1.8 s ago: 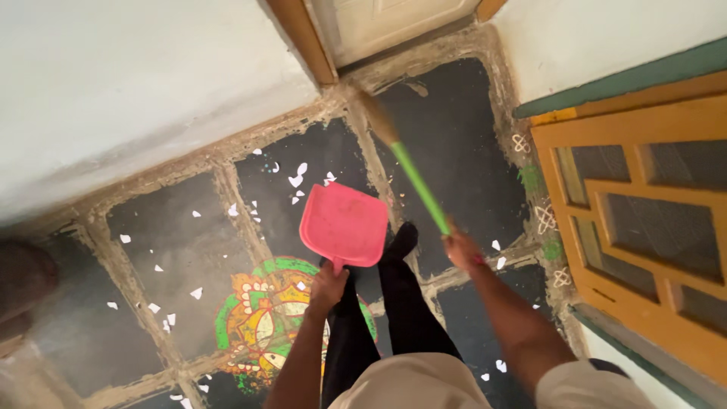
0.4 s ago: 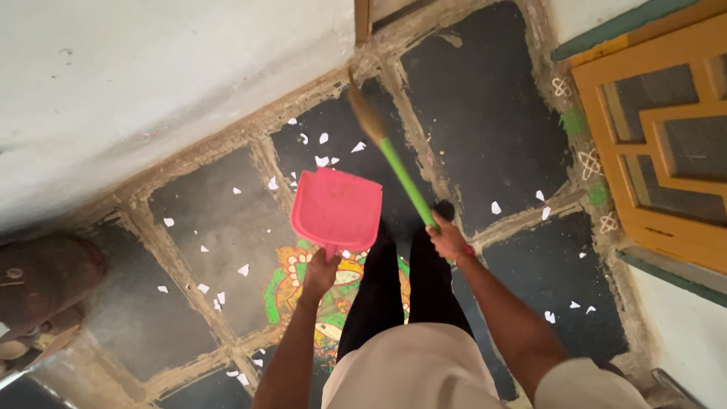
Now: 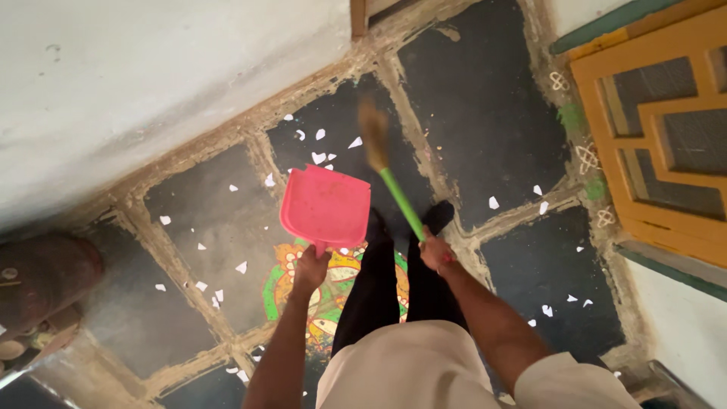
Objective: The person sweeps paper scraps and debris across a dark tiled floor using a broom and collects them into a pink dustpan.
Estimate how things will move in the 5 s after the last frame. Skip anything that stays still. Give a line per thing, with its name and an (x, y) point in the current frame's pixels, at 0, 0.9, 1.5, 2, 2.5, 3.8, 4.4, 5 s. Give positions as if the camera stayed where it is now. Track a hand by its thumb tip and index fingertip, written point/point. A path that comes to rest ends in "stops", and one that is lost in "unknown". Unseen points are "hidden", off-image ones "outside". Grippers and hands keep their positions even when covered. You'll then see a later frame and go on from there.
pink dustpan: (326, 208) (348, 194) (368, 182) (395, 178) (408, 180) (385, 182) (375, 192) (393, 178)
broom with green handle: (389, 180) (471, 148) (490, 108) (424, 155) (518, 50) (495, 106) (435, 128) (488, 138)
left hand: (328, 251)/(321, 251) (346, 237)/(338, 238) (368, 225)/(359, 227) (402, 221)/(391, 224) (417, 223)/(406, 226) (394, 230)/(385, 233) (384, 237)/(375, 240) (398, 224)/(389, 231)
right hand: (417, 237)/(420, 217) (464, 221)/(475, 207) (490, 187)/(502, 171) (467, 216)/(467, 193) (511, 100)/(525, 79) (486, 166)/(488, 167) (472, 208)/(478, 188) (478, 209)/(480, 205)

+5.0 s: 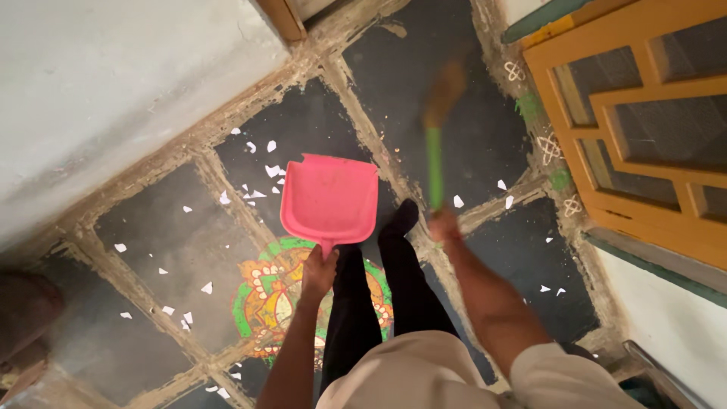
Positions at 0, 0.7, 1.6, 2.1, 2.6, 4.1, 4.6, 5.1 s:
pink dustpan: (329, 201) (291, 221) (274, 232) (265, 265) (247, 267) (316, 203) (341, 155) (366, 106)
broom with green handle: (433, 145) (417, 154) (324, 179) (327, 152) (301, 159) (425, 238) (428, 191) (413, 156)
left hand: (337, 251)/(330, 257) (298, 272)/(292, 275) (277, 283)/(276, 292) (267, 301)/(270, 313) (258, 310)/(262, 321) (298, 254)/(293, 241) (314, 209)/(311, 209) (336, 153)/(331, 152)
right hand: (429, 221)/(431, 216) (455, 253)/(460, 229) (357, 268)/(368, 245) (330, 211)/(338, 203) (338, 230)/(345, 208) (425, 315)/(429, 301) (434, 265)/(437, 258) (402, 220)/(404, 213)

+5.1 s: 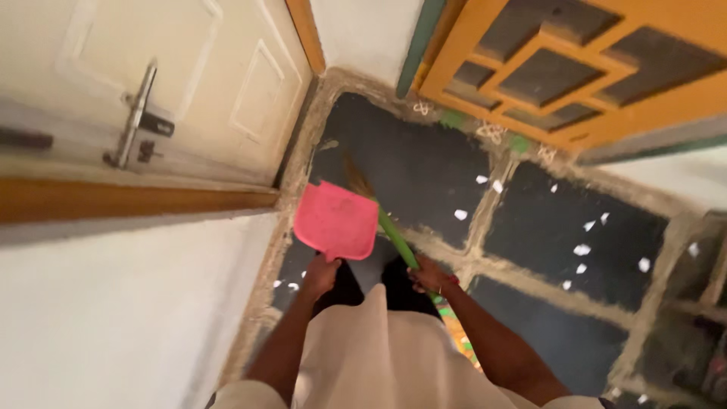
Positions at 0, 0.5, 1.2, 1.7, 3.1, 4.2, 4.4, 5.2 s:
pink dustpan: (336, 222) (310, 179) (330, 172) (317, 161) (332, 157) (346, 153) stops
broom with green handle: (386, 225) (368, 202) (404, 199) (427, 210) (432, 172) (416, 147) (383, 189) (439, 148)
left hand: (339, 261)/(336, 262) (291, 215)/(288, 213) (309, 205)/(304, 203) (295, 192)/(291, 188) (311, 188)/(307, 190) (324, 183)/(320, 183) (329, 182)/(325, 180) (328, 181)/(322, 185)
right hand: (409, 268)/(409, 262) (368, 248)/(376, 241) (383, 264)/(394, 254) (410, 246)/(416, 248) (398, 221)/(401, 221) (400, 205)/(409, 199) (383, 206)/(390, 200) (413, 200)/(424, 196)

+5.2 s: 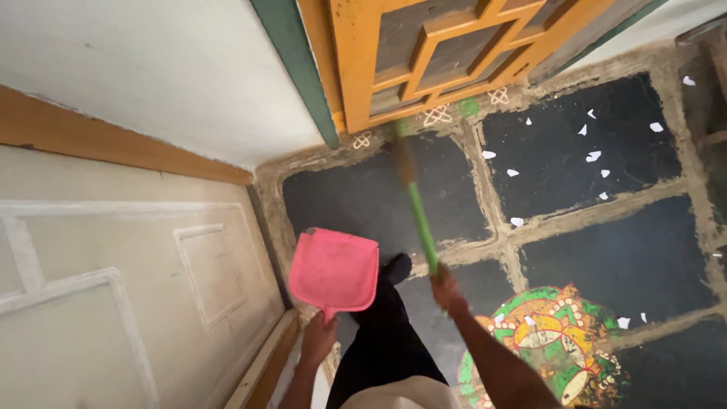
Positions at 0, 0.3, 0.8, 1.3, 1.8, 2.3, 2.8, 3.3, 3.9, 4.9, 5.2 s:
pink dustpan: (334, 270) (347, 263) (339, 256) (328, 289) (346, 266) (375, 239) (415, 223) (446, 206) (446, 170) (443, 150) (430, 150)
broom with green handle: (415, 199) (382, 216) (471, 178) (379, 265) (504, 270) (432, 235) (568, 304) (491, 277) (512, 234) (525, 207) (466, 151)
white paper scrap: (517, 222) (517, 222) (517, 222) (517, 222) (517, 222) (517, 222) (614, 249) (624, 236) stops
left hand: (337, 315)/(335, 319) (348, 309)/(344, 309) (341, 303)/(333, 301) (322, 335)/(317, 319) (336, 315)/(331, 315) (362, 281)/(352, 282) (398, 263)/(386, 264) (421, 244)/(410, 244) (419, 203)/(406, 201) (417, 178)/(404, 177) (406, 175)/(397, 170)
right hand: (428, 269)/(435, 254) (422, 265)/(427, 254) (462, 244)/(469, 238) (414, 319)/(421, 309) (478, 309)/(478, 314) (443, 299)/(453, 290) (530, 329)/(521, 333) (473, 327)/(476, 325) (482, 281)/(484, 281) (473, 236)/(480, 244) (455, 213)/(461, 210)

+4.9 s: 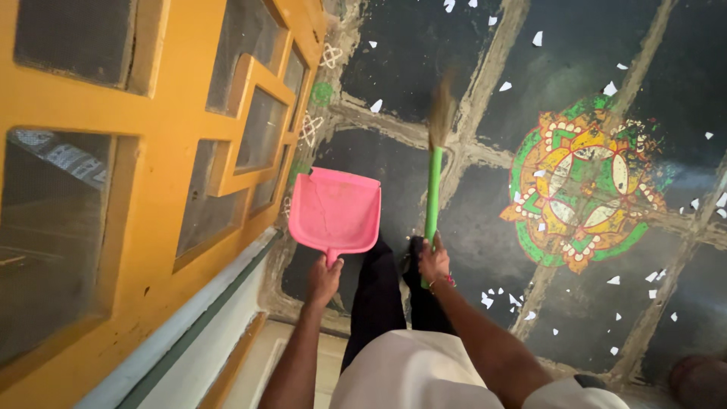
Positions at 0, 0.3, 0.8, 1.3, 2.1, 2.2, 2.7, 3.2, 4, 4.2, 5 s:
pink dustpan: (335, 211) (327, 220) (320, 242) (341, 214) (366, 174) (367, 172) (353, 178) (359, 148) (327, 181) (329, 199) (288, 280)
broom with green handle: (435, 168) (351, 177) (388, 164) (375, 182) (435, 156) (411, 196) (455, 87) (419, 78) (386, 79) (372, 103) (337, 205)
left hand: (342, 258)/(334, 263) (333, 264)/(325, 262) (327, 285)/(319, 284) (346, 259)/(338, 257) (366, 222)/(359, 226) (368, 220)/(362, 224) (358, 221)/(347, 224) (370, 195)/(364, 205) (345, 221)/(345, 234) (343, 238)/(340, 247) (301, 323)/(296, 325)
right hand: (424, 238)/(435, 229) (395, 233)/(397, 218) (411, 217)/(414, 203) (416, 239)/(421, 222) (455, 237)/(465, 222) (439, 236)/(443, 219) (461, 158)/(467, 149) (441, 134)/(446, 126) (421, 148)/(421, 133) (406, 165)/(409, 149) (372, 251)/(373, 240)

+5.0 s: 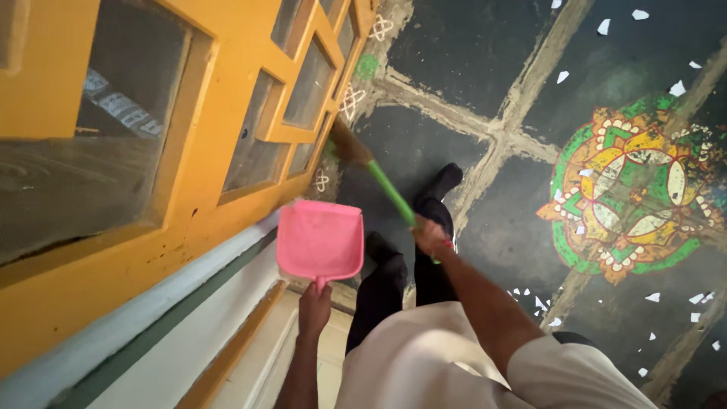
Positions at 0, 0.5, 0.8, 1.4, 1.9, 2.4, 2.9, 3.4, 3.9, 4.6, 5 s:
pink dustpan: (320, 241) (368, 195) (411, 164) (460, 109) (455, 78) (436, 50) (449, 19) (454, 14) outside outside outside
broom with green handle: (377, 173) (459, 119) (505, 128) (594, 115) (595, 130) (480, 14) (619, 46) (508, 6) (649, 20) outside outside
left hand: (329, 284)/(324, 287) (362, 239)/(351, 236) (398, 202)/(386, 200) (445, 154)/(437, 160) (443, 122)/(429, 121) (430, 86)/(419, 90) (436, 55)/(424, 61) (448, 53)/(436, 60) (440, 24)/(427, 25) (461, 1)/(446, 6) outside
right hand: (408, 223)/(410, 213) (473, 193)/(480, 176) (513, 193)/(522, 182) (548, 192)/(552, 192) (569, 187)/(569, 192) (502, 78)/(511, 67) (593, 94)/(596, 96) (523, 70)/(534, 57) (610, 73)/(621, 78) (633, 13)/(625, 25) (594, 27)/(600, 26)

